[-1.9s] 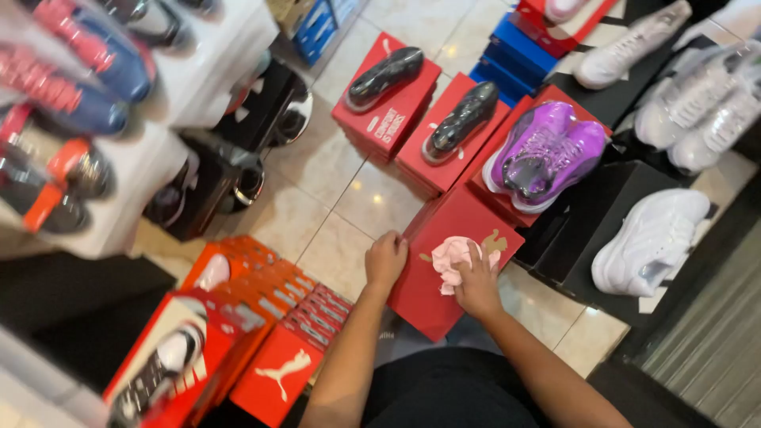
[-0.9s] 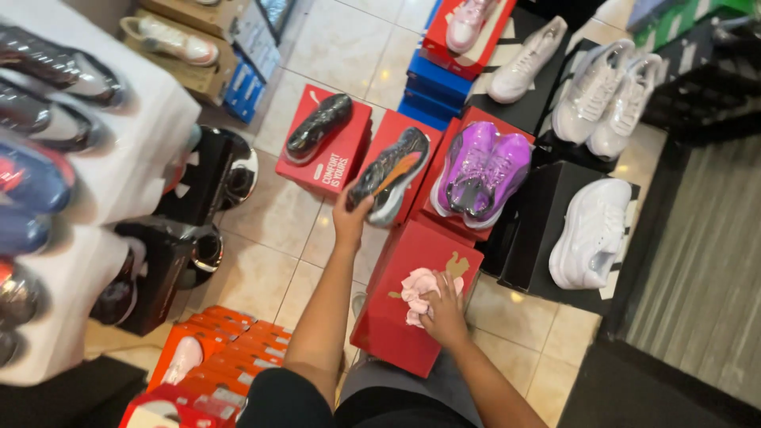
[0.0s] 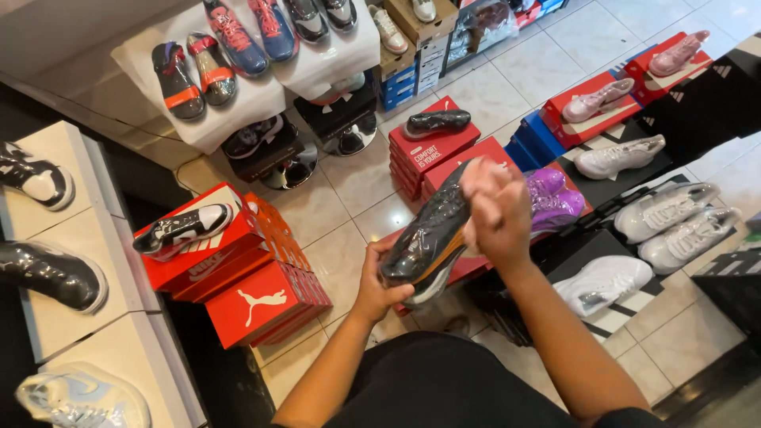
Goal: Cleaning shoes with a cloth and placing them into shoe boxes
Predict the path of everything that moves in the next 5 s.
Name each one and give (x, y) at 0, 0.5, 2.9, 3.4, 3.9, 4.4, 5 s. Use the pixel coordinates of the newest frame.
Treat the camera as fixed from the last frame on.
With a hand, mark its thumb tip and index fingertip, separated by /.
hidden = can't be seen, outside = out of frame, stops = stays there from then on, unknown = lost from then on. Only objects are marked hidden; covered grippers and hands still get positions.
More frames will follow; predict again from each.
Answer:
pink cloth: (487, 188) (439, 181) (510, 187) (516, 150) (504, 214) (438, 234) (457, 226)
black sneaker with orange stripe: (430, 238) (377, 254) (429, 264) (416, 254) (464, 189) (387, 256) (340, 214)
left hand: (413, 292)/(392, 247) (371, 314)/(350, 259) (365, 278)/(391, 262) (360, 278)/(384, 248) (463, 308)/(427, 240) (322, 213)/(366, 183) (260, 208)/(280, 182)
right hand: (482, 196)/(485, 194) (431, 180)/(446, 183) (508, 211)/(506, 199) (504, 180)/(514, 167) (509, 211)/(460, 185) (445, 237)/(439, 226) (432, 284)/(449, 252)

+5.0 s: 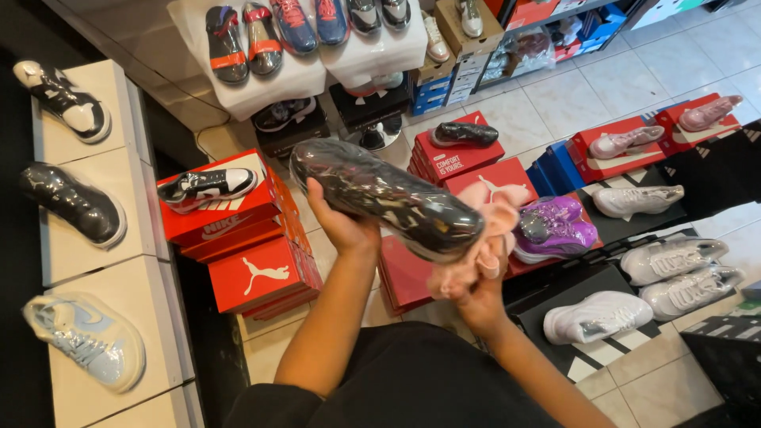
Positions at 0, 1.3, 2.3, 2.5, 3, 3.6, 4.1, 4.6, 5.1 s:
pink cloth: (490, 232) (544, 228) (363, 244) (337, 234) (322, 276) (285, 274) (286, 271) (367, 249) (491, 207)
black sneaker with orange stripe: (386, 199) (494, 218) (344, 283) (304, 272) (276, 277) (257, 274) (252, 267) stops
left hand: (308, 180)/(327, 161) (538, 329)/(558, 298) (300, 290)/(281, 259) (276, 282)/(254, 261) (257, 285)/(233, 271) (245, 281)/(221, 272) (238, 285)/(209, 270) (329, 254)/(330, 243) (415, 213)/(414, 202)
right hand: (457, 283)/(477, 256) (557, 235)/(534, 233) (369, 256)/(372, 244) (329, 234)/(333, 232) (316, 263)/(324, 261) (278, 265)/(286, 259) (281, 274)/(283, 261) (365, 258)/(372, 247) (489, 211)/(498, 206)

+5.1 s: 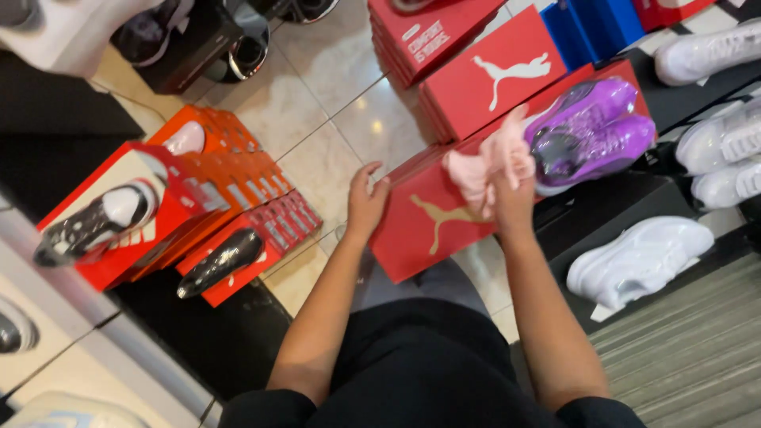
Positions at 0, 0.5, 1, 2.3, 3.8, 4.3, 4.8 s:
pink cloth: (493, 163) (557, 5) (537, 53) (499, 208) (438, 197) (449, 173) (451, 198)
red Puma shoe box with white logo: (495, 71) (490, 82) (487, 87) (429, 229) (414, 241) (425, 226) (414, 232)
left hand: (386, 182)/(381, 165) (444, 95)/(418, 102) (449, 90)/(437, 92) (374, 260)/(359, 244) (350, 249)/(339, 233) stops
right hand: (492, 171)/(504, 160) (540, 40)/(554, 15) (524, 40)/(547, 25) (477, 199)/(496, 183) (362, 206)/(389, 190) (408, 169)/(437, 159) (443, 254)/(419, 233)

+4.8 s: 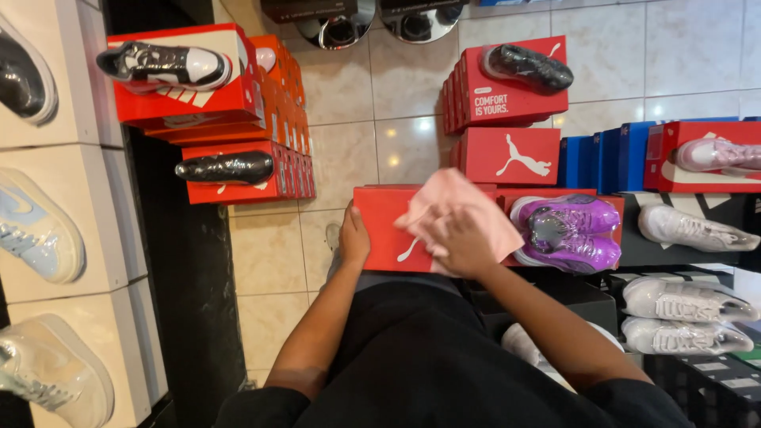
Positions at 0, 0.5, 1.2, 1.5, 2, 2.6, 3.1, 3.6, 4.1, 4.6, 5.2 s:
pink cloth: (458, 214) (471, 220) (468, 270) (387, 260) (367, 263) (356, 235) (359, 251) (365, 267) (441, 311) (429, 299) (435, 293)
red Puma shoe box with white logo: (410, 228) (404, 227) (422, 226) (427, 224) (413, 231) (407, 233) (411, 224) (421, 280) (431, 277) (436, 283) (440, 287)
left hand: (354, 205)/(355, 197) (354, 204)/(356, 195) (360, 207)/(356, 194) (363, 209)/(358, 196) (348, 305)/(371, 269) (341, 205)/(346, 194) (352, 233)/(355, 223) (362, 252)/(368, 253) (436, 331)/(458, 324) (426, 319)/(445, 311) (428, 316)/(449, 305)
right hand: (426, 254)/(419, 227) (437, 254)/(437, 222) (482, 255)/(493, 250) (398, 254)/(403, 253) (376, 272)/(364, 254) (437, 238)/(497, 213) (440, 234)/(500, 212) (521, 341)/(517, 326) (503, 360)/(495, 334) (503, 355)/(502, 341) (514, 354)/(516, 339)

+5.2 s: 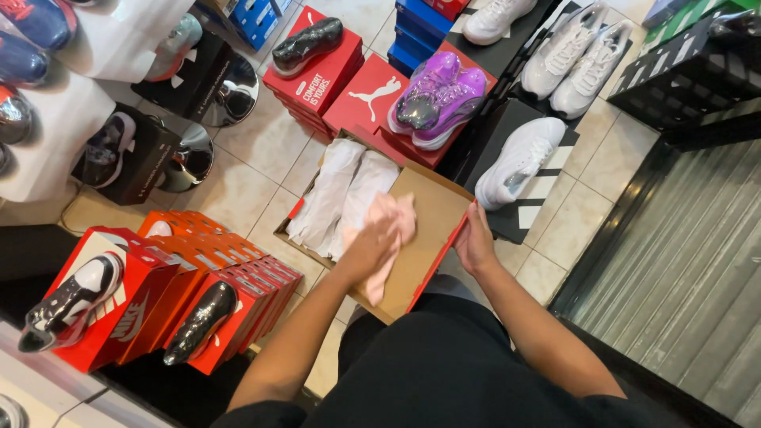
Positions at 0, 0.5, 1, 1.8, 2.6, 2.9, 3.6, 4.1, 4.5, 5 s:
pink cloth: (386, 232) (388, 256) (255, 253) (337, 286) outside (321, 395) (316, 362) (306, 351) (306, 349) (395, 312)
red Puma shoe box with white logo: (375, 224) (376, 228) (345, 215) (339, 202) (315, 358) (320, 337) (309, 321) (302, 317) stops
left hand: (400, 251)/(404, 229) (397, 274)/(410, 254) (228, 239)/(245, 232) (304, 246)/(304, 247) (289, 391)/(297, 385) (306, 368)/(309, 365) (300, 346)/(304, 347) (288, 340)/(287, 341) (288, 338)/(281, 346) (382, 310)/(383, 307)
right hand: (475, 206)/(469, 196) (476, 208)/(467, 200) (415, 188)/(415, 173) (374, 173)/(382, 159) (356, 344)/(349, 306) (340, 320)/(345, 299) (324, 307)/(327, 292) (319, 303)/(317, 293) (322, 303)/(329, 283) (385, 310)/(384, 296)

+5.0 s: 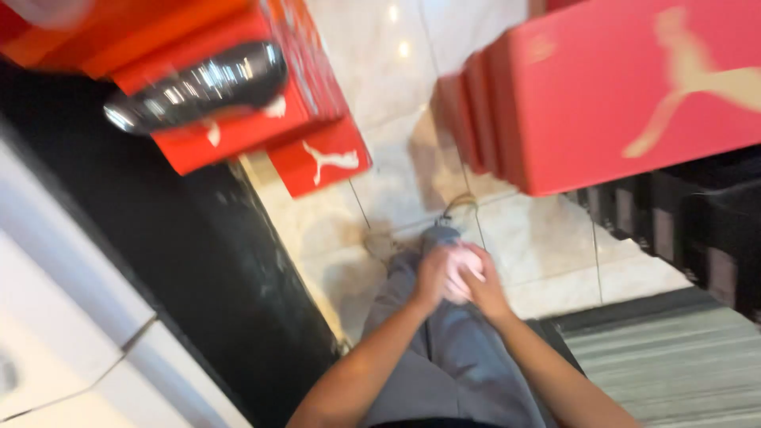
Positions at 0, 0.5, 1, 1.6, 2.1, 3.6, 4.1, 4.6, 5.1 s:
pink cloth: (461, 271) (588, 305) outside outside outside hidden outside (700, 145) outside
red Puma shoe box with white logo: outside outside outside outside outside outside (706, 129) (678, 124) (643, 132)
left hand: (442, 253)/(444, 248) (563, 342)/(561, 303) outside outside outside outside (585, 78)/(534, 99) (548, 48)/(502, 38) (575, 38)/(521, 28)
right hand: (456, 263)/(461, 243) (573, 337)/(608, 288) outside outside outside unknown

